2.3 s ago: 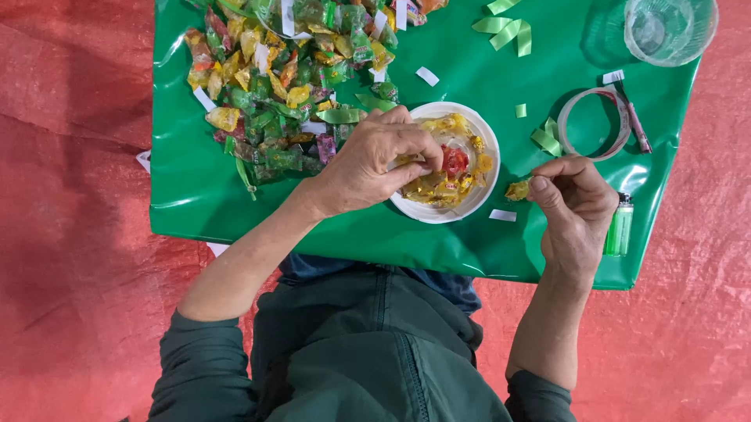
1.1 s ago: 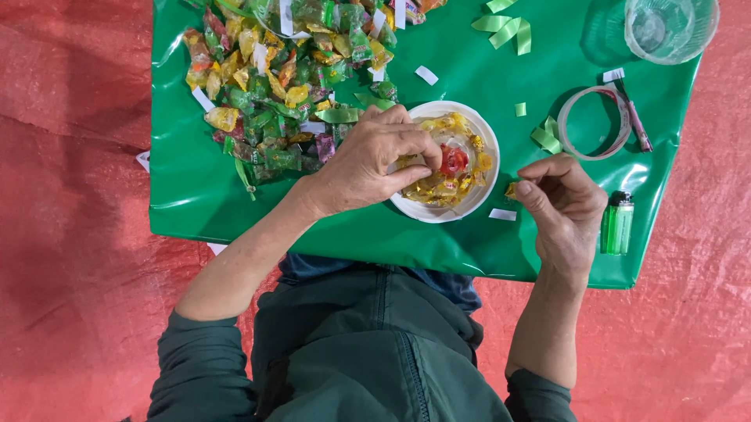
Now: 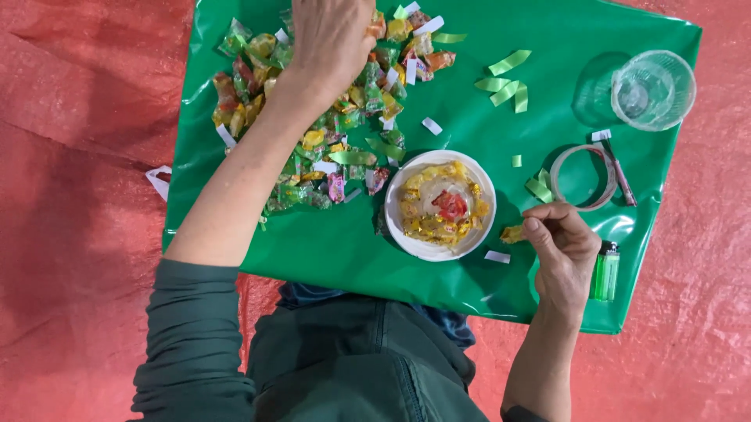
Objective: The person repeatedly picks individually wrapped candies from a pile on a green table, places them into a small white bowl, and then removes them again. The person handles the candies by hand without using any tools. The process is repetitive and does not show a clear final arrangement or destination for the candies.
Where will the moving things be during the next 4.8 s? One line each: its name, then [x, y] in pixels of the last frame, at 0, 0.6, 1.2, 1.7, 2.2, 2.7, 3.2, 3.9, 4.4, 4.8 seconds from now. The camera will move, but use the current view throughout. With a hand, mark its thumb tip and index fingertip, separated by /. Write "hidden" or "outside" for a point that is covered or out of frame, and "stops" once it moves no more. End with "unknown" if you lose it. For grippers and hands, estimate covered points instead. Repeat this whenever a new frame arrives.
yellow wrapped candy: hidden hidden hidden hidden [487, 202] [515, 258] [512, 272] [522, 274] [454, 320] [454, 320]
left hand: [366, 23]/[359, 19] [403, 34]/[387, 17] [396, 40]/[397, 26] [401, 36]/[396, 40] [478, 197]/[478, 201] [510, 265]/[503, 263] [512, 271]/[523, 256] [522, 263]/[517, 250] [390, 251]/[386, 223] [393, 315]/[403, 312]
right hand: [528, 217]/[530, 215] [529, 215]/[530, 211] [530, 213]/[530, 210] [530, 213]/[532, 210] [524, 236]/[531, 227] [526, 269]/[516, 239] [517, 285]/[522, 262] [516, 283]/[543, 264] [638, 340]/[649, 341] [507, 348]/[491, 342]

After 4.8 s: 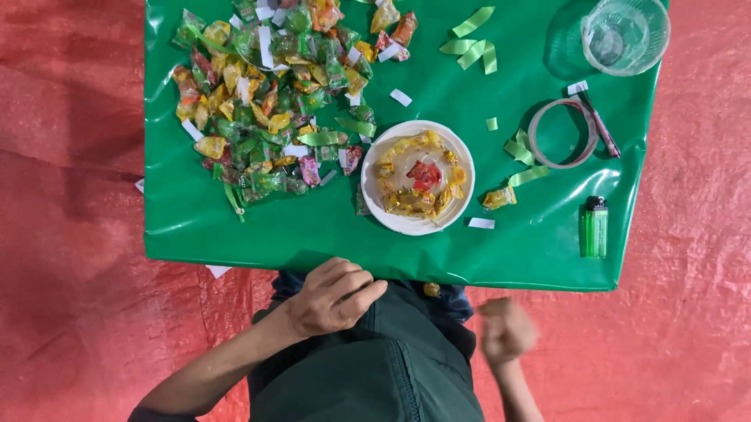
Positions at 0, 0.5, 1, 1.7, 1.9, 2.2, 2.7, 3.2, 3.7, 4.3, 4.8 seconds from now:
yellow wrapped candy: [432, 290] hidden hidden [472, 279] [463, 280] [460, 273] [465, 275] [453, 271] [445, 280] [468, 191] [476, 188]
left hand: [378, 291]/[386, 286] [403, 301]/[410, 293] [406, 301]/[416, 295] [467, 303]/[465, 261] [465, 293]/[461, 273] [453, 281]/[448, 269] [446, 274]/[454, 280] [437, 267]/[439, 268] [441, 278]/[431, 287] [433, 227]/[427, 204] [443, 199]/[443, 165]
right hand: [498, 313]/[483, 309] [422, 297]/[420, 290] [415, 300]/[414, 294] [488, 283]/[502, 276] [484, 284]/[495, 275] [468, 299]/[487, 262] [476, 279]/[485, 259] [459, 277]/[472, 253] [446, 276]/[454, 266] [461, 196]/[476, 177] [467, 198]/[483, 174]

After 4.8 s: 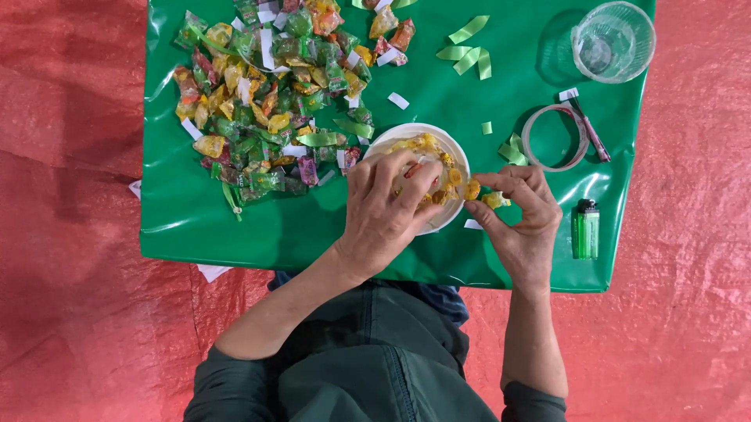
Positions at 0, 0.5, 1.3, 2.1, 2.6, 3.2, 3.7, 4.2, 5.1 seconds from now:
yellow wrapped candy: [472, 189] [463, 180] [459, 179] [453, 179] stops
left hand: [440, 200]/[440, 165] [441, 197]/[445, 157] [445, 188]/[452, 181] [439, 191]/[455, 162] [441, 191]/[456, 161] [440, 197]/[450, 164] [288, 151]/[286, 117] [263, 66]/[267, 51] [387, 21]/outside
right hand: [463, 199]/[478, 175] [457, 188]/[471, 162] [454, 187]/[465, 162] [448, 185]/[449, 159] [452, 178]/[449, 161] [470, 174]/[474, 152] [506, 187]/[510, 175] [530, 178]/[531, 170] [521, 180]/[520, 174]

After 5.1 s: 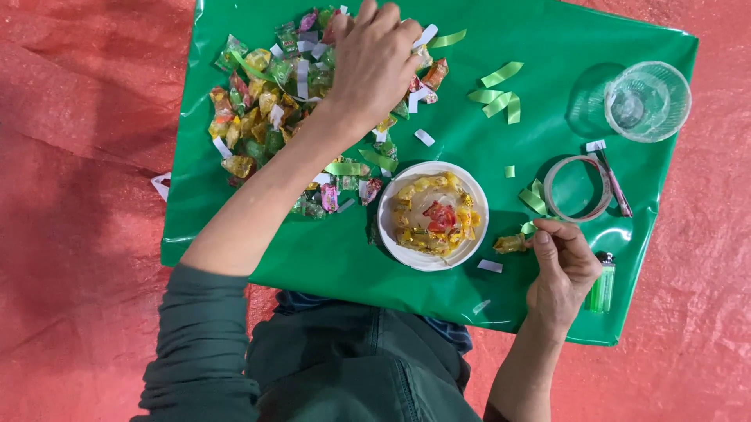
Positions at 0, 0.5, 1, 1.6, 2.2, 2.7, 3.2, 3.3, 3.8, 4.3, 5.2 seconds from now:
yellow wrapped candy: hidden hidden [433, 141] [459, 238] [464, 244] [460, 249] [445, 238] [444, 236] [438, 240] [439, 242] [421, 219]
left hand: [422, 58]/[415, 30] [424, 58]/[437, 36] [438, 141]/[420, 124] [461, 230]/[445, 219] [447, 238]/[435, 243] [438, 245]/[435, 250] [426, 232]/[418, 236] [422, 228]/[410, 235] [419, 230]/[403, 244] [424, 233]/[426, 238] [385, 203]/[395, 195]
right hand: [542, 229]/[541, 222] [541, 229]/[541, 223] [542, 236]/[546, 225] [466, 255]/[475, 251] [477, 249]/[493, 248] [462, 265]/[470, 240] [455, 240]/[465, 240] [452, 241]/[466, 239] [446, 246]/[448, 249] [448, 255]/[446, 259] [436, 202]/[432, 225]

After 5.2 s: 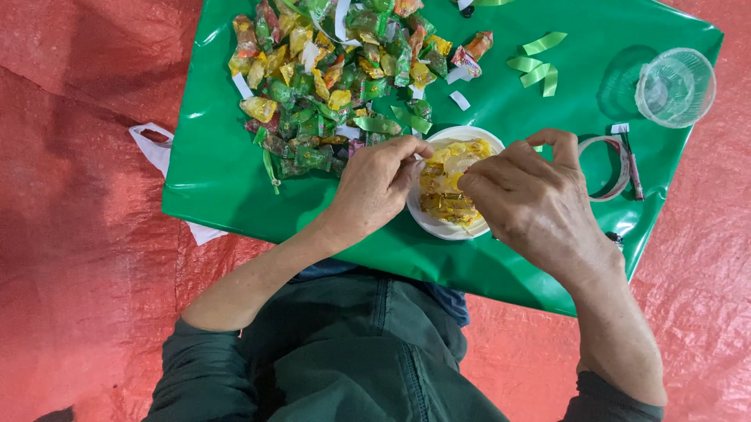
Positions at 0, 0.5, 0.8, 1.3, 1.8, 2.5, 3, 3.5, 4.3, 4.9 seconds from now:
yellow candy with red label: [439, 45] [439, 45] [439, 45] [439, 45] [439, 45] hidden hidden [518, 154] [506, 302] [519, 172]
left hand: [417, 163]/[429, 156] [420, 165]/[431, 157] [414, 157]/[424, 148] [364, 98]/[372, 94] [425, 34]/[437, 27] [426, 40]/[433, 36] [444, 45]/[458, 28] [503, 157]/[503, 146] [492, 292]/[493, 285] [423, 219]/[429, 220]
right hand: [483, 161]/[477, 185] [477, 173]/[466, 185] [523, 201]/[523, 206] [561, 229]/[566, 227] [550, 228]/[555, 224] [546, 232]/[552, 228] [550, 234]/[553, 231] [550, 245]/[569, 231] [524, 317]/[525, 307] [525, 177]/[524, 167]

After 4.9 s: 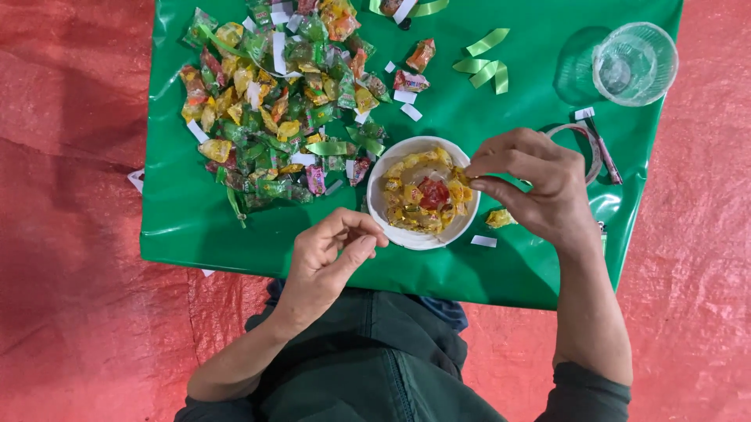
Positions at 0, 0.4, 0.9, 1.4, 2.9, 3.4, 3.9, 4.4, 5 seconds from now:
left hand: [371, 239]/[381, 238] [372, 238]/[381, 236] [371, 236]/[383, 231] [353, 225]/[365, 220] [349, 223]/[361, 218] [351, 224]/[361, 219] [350, 223]/[364, 220] [350, 226]/[362, 220] [406, 164]/[413, 152]
right hand: [471, 183]/[469, 173] [451, 182]/[447, 173] [453, 178]/[448, 176] [480, 187]/[477, 176] [462, 199]/[461, 183] [459, 200]/[457, 183] [455, 199]/[454, 182] [466, 184]/[468, 170] [477, 195]/[487, 174]

